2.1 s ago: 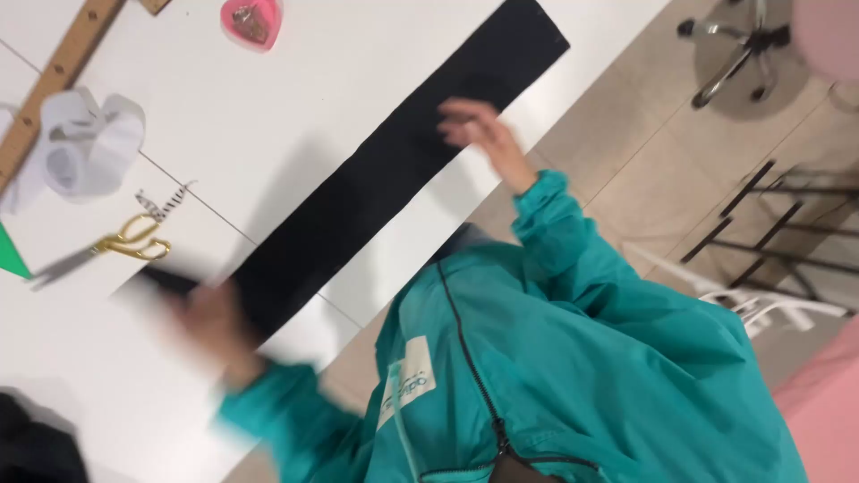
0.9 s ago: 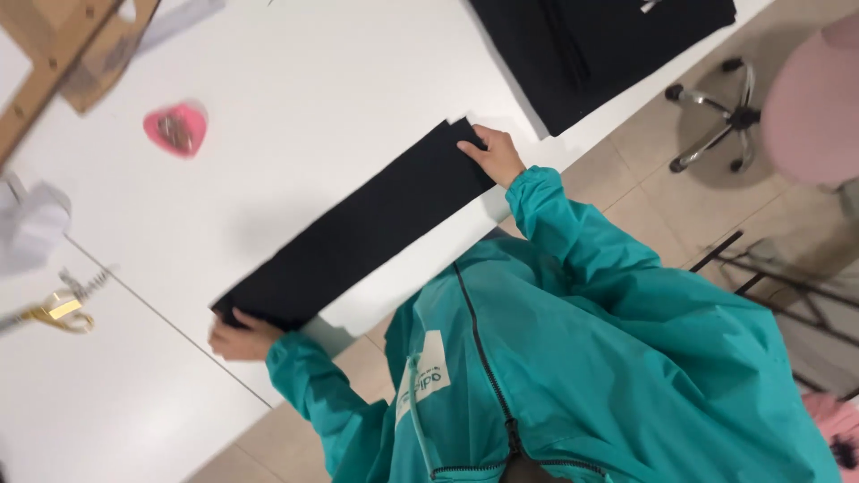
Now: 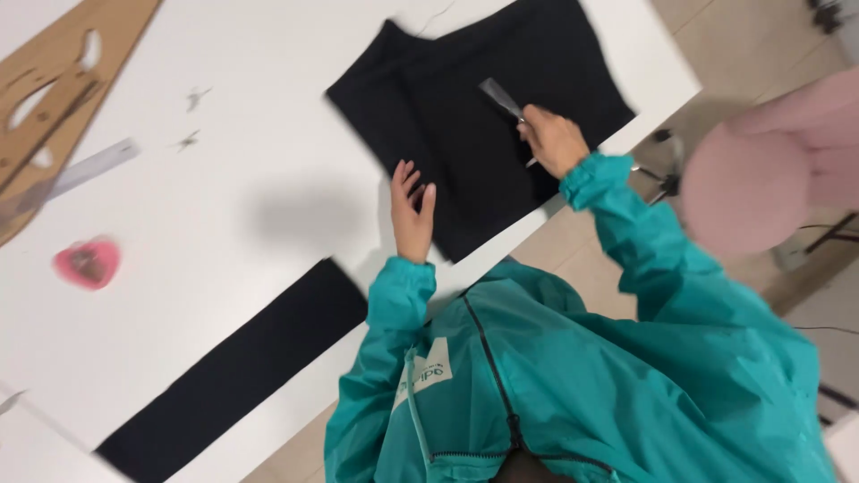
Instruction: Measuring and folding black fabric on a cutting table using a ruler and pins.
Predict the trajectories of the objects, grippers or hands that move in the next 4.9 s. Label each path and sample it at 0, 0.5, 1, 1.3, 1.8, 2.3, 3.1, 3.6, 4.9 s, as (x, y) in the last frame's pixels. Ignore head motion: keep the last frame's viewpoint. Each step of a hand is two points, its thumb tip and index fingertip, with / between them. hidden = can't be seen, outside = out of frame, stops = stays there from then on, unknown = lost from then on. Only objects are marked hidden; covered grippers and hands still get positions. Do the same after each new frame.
long black fabric strip: (235, 376) (235, 376) (235, 376) (235, 376) (235, 376) (235, 376) (235, 376) (214, 403) (287, 312)
large black fabric piece: (476, 121) (470, 102) (335, 232) (388, 221) (536, 123) (575, 60) (539, 81) (472, 239) (472, 239)
silver scissors: (517, 111) (585, 65) (625, 26) (665, 23) (670, 76) (675, 132) (600, 51) (494, 130) hidden
left hand: (425, 186)/(401, 164) (466, 134)/(434, 134) (272, 272)/(249, 270) (149, 411)/(121, 415) (600, 48)/outside (483, 113)/(450, 86) (475, 215)/(461, 197) (352, 304)/(340, 290) (186, 384)/(153, 379)
right hand: (525, 127)/(528, 117) (564, 74)/(592, 71) (621, 42)/(635, 39) (663, 31)/(671, 29) (603, 99)/(598, 114) (669, 124)/(655, 132) (593, 75)/(595, 51) (413, 211)/(394, 191) (409, 217)/(418, 197)

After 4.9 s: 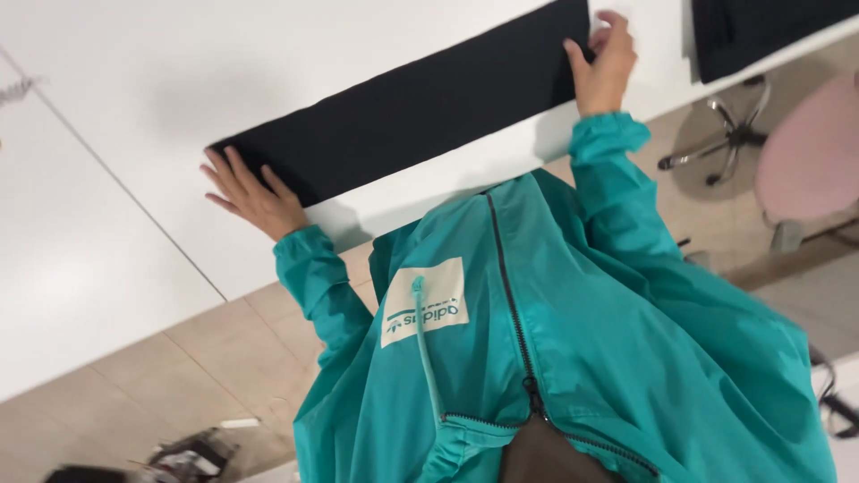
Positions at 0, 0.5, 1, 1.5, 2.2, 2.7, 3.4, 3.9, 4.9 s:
long black fabric strip: (409, 110) (410, 113) (388, 135) (389, 135) (401, 133) (403, 134) (395, 136) (390, 144) (426, 119)
left hand: (264, 162)/(231, 141) (526, 73)/(525, 18) (499, 58)/(483, 54) (508, 67)/(491, 55) (522, 63)/(502, 55) (524, 59)/(504, 51) (522, 58)/(503, 51) (508, 69)/(496, 55) (272, 170)/(266, 182)
right hand: (569, 45)/(600, 18) (573, 66)/(591, 65) (555, 61)/(566, 58) (553, 103)/(581, 80) (563, 114)/(593, 97) (694, 97)/(675, 109) (636, 79)/(633, 61) (500, 113)/(527, 47) (557, 59)/(561, 31)

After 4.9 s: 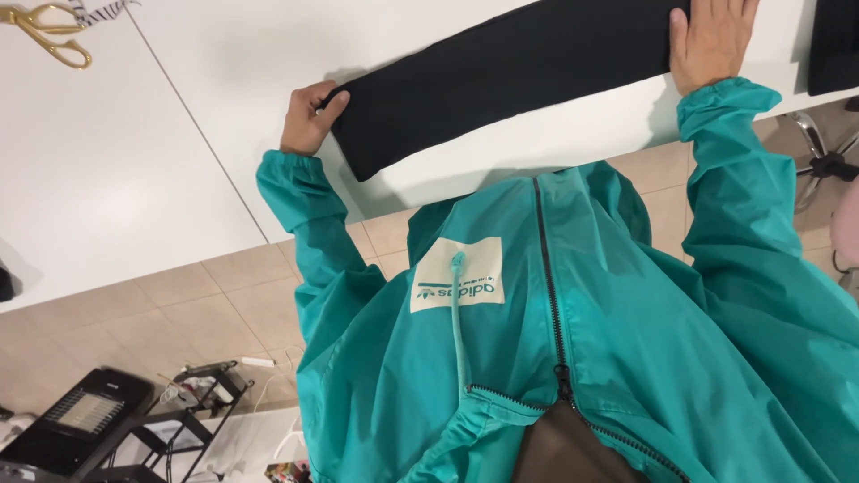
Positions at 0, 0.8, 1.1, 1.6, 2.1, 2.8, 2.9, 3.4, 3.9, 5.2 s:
left hand: (349, 95)/(339, 108) (344, 108)/(321, 89) (342, 116)/(323, 84) (337, 112)/(295, 94) (347, 103)/(315, 75) (348, 101)/(314, 74) (347, 101)/(310, 76) (373, 38)/(351, 1) outside outside
right hand: (682, 18)/outside (674, 18)/outside (671, 15)/outside (669, 19)/outside (671, 17)/outside (674, 13)/outside (673, 13)/outside outside outside outside

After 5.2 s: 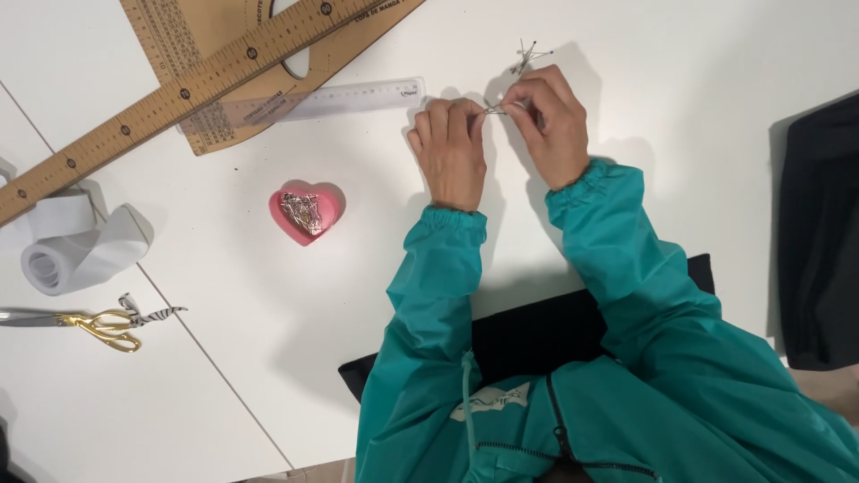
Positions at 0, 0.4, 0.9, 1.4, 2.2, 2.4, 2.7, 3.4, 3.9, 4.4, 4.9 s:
small bunch of sewing pins: (493, 109) (493, 111) (494, 110) (493, 111) (494, 112) (497, 113) (496, 112) hidden hidden (510, 111) (510, 111)
left hand: (480, 118)/(478, 112) (481, 117)/(477, 112) (483, 118)/(479, 112) (483, 117)/(480, 111) (486, 119)/(484, 112) (490, 121)/(490, 112) (493, 123)/(488, 104) (524, 56)/(523, 51) (531, 64)/(530, 58) (509, 55)/(510, 51) (524, 64)/(519, 62)
right hand: (509, 103)/(512, 95) (526, 92)/(530, 89) (519, 99)/(524, 94) (510, 102)/(515, 97) (567, 76)/(564, 81) (600, 65)/(596, 63) (573, 63)/(566, 55) (600, 54)/(602, 49) (557, 77)/(560, 70) (556, 79)/(558, 71) (568, 77)/(570, 60)

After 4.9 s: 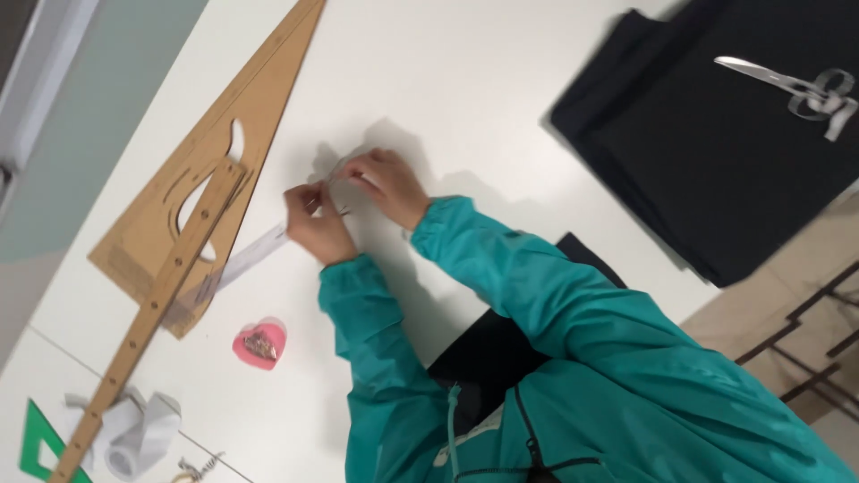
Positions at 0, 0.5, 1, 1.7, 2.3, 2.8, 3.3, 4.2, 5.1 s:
long black fabric strip: (486, 356) (486, 356) (486, 356) (486, 356) (486, 356) (486, 356) (486, 356) (473, 360) (487, 316)
left hand: (323, 187)/(316, 189) (337, 212)/(330, 205) (326, 454)/(321, 448) outside (423, 425)/(409, 409) (412, 444)/(382, 436) (429, 466)/(421, 453) (426, 456)/(417, 449) (398, 479)/(393, 446)
right hand: (355, 179)/(346, 171) (399, 185)/(398, 183) (762, 328)/(763, 322) (736, 354)/(732, 357) (555, 376)/(547, 351) (526, 322)/(506, 299) (528, 359)/(510, 358) (553, 421)/(551, 425) (605, 230)/(593, 224)

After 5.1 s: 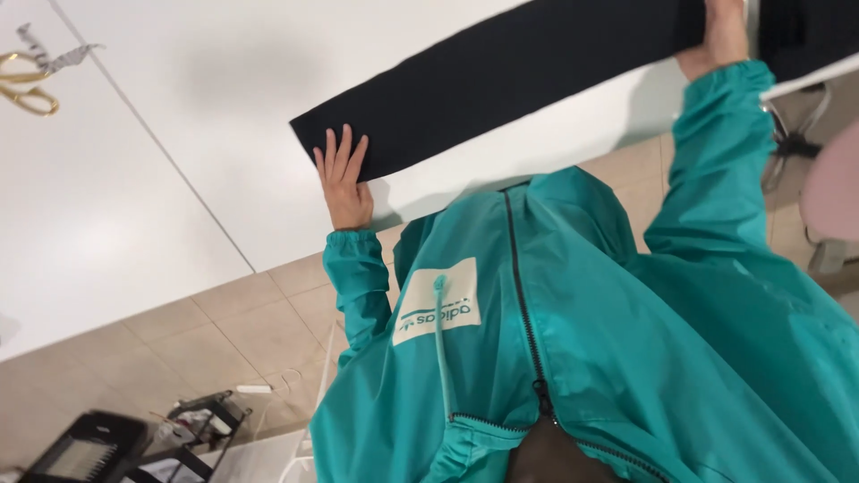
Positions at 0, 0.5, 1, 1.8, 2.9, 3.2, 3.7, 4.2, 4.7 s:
long black fabric strip: (510, 70) (540, 59) (510, 67) (508, 67) (495, 74) (494, 73) (485, 77) (492, 80) (487, 85)
left hand: (351, 179)/(364, 136) (378, 136)/(346, 104) (335, 124)/(300, 105) (319, 117)/(311, 113) (318, 115)/(312, 105) (316, 114)/(311, 103) (524, 96)/(546, 64) (589, 71)/(613, 49) (596, 76)/(624, 28)
right hand: outside outside outside outside (675, 0)/outside outside (664, 3)/outside (671, 1)/outside (665, 6)/outside

